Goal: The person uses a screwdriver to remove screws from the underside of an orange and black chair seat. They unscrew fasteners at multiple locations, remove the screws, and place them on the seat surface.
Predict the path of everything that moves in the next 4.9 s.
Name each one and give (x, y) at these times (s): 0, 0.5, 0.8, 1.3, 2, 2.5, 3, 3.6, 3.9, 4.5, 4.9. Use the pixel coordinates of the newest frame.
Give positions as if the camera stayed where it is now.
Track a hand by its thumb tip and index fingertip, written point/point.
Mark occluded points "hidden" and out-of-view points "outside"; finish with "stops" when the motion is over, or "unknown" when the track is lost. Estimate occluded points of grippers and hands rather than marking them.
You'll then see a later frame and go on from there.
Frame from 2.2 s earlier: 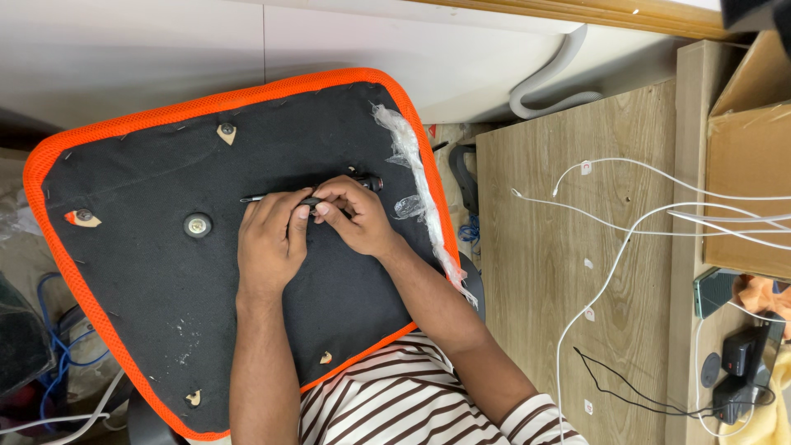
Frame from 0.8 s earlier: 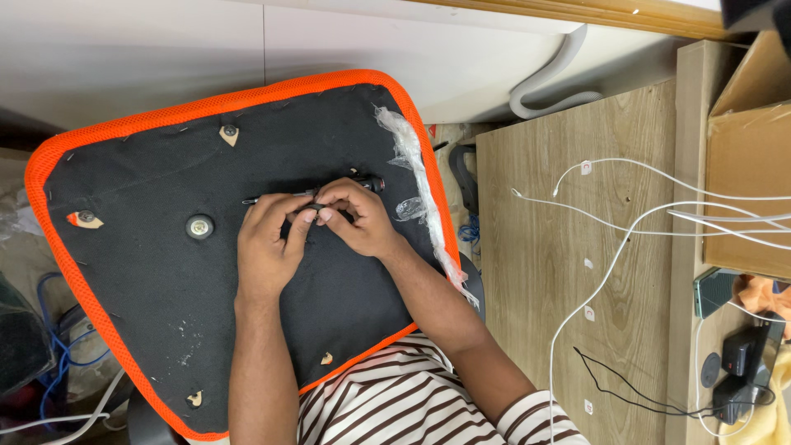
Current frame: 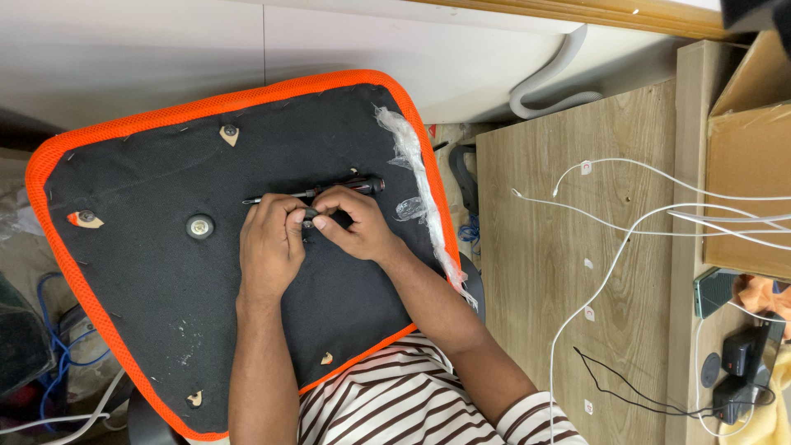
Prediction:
left hand: (304, 206)/(302, 209) (310, 209)/(308, 203) (307, 209)/(307, 204) (304, 209)/(301, 208) (311, 211)/(310, 199) (311, 217)/(301, 206) (313, 218)/(301, 202) (323, 219)/(310, 194) (325, 218)/(310, 198) (328, 221)/(314, 197) (330, 220)/(312, 207)

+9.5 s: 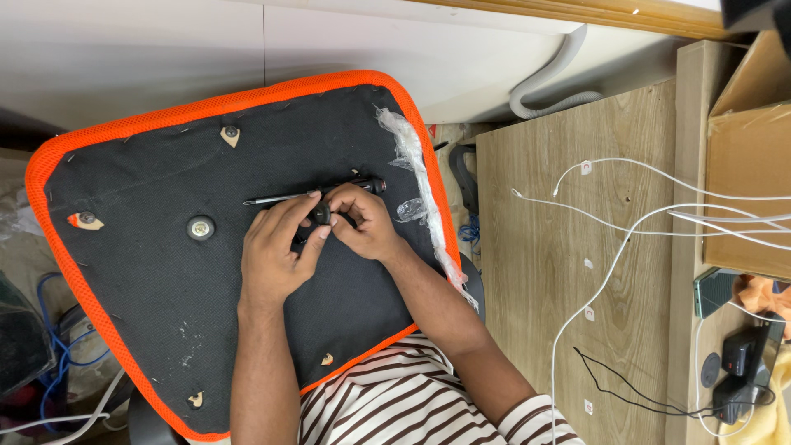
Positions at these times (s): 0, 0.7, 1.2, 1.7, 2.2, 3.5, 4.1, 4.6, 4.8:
left hand: (329, 225)/(319, 198) (332, 223)/(315, 217) (333, 226)/(317, 206) (330, 228)/(320, 206) (330, 227)/(318, 204) (329, 225)/(317, 199) (327, 226)/(312, 195) (325, 223)/(312, 193) (324, 223)/(318, 197)
right hand: (332, 217)/(331, 210) (323, 231)/(327, 219) (322, 229)/(330, 220) (325, 224)/(329, 218) (327, 224)/(329, 215) (325, 222)/(328, 210) (322, 219)/(323, 210) stops

